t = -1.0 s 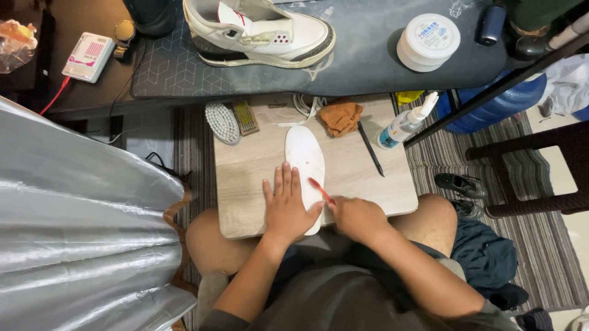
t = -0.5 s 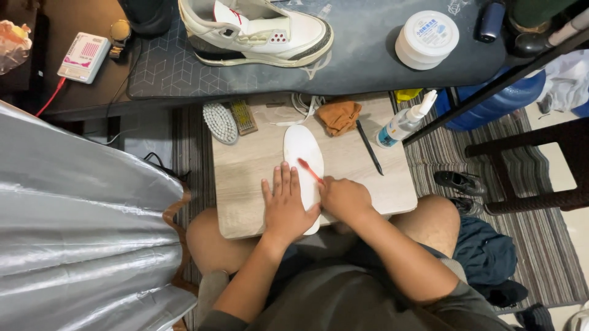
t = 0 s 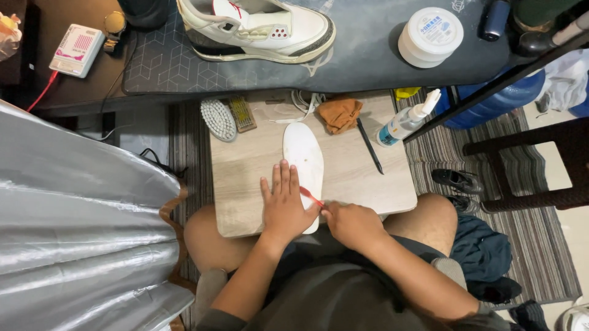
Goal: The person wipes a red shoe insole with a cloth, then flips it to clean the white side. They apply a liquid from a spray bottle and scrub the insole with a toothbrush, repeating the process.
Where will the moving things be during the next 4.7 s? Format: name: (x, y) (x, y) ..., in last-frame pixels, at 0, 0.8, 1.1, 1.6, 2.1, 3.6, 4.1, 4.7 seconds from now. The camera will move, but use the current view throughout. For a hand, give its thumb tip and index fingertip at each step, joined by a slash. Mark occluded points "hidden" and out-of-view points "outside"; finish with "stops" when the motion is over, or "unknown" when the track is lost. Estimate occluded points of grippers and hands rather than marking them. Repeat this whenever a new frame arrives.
red toothbrush: (317, 201) (314, 183) (312, 191) (314, 195) (306, 181) (333, 182) stops
left hand: (319, 205)/(293, 168) (318, 200)/(287, 167) (317, 203)/(287, 167) (319, 206)/(286, 169) (317, 199)/(285, 169) (316, 210)/(288, 169) (323, 217)/(289, 168) (321, 215)/(287, 168)
right hand: (327, 210)/(335, 213) (322, 191)/(330, 198) (322, 197)/(327, 201) (323, 201)/(333, 209) (314, 188)/(323, 195) (342, 189)/(348, 190) (337, 193)/(347, 197) (339, 190)/(350, 194)

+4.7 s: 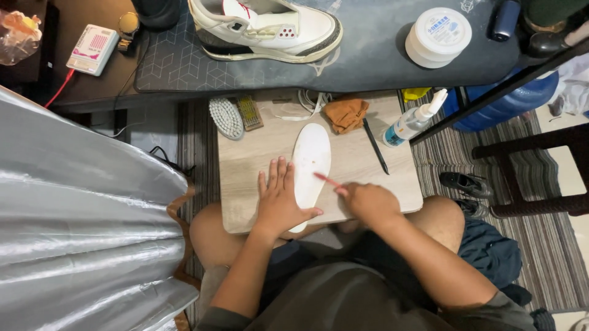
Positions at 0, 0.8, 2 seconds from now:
left hand: (322, 214)/(290, 166) (322, 211)/(290, 165) (309, 206)/(287, 172)

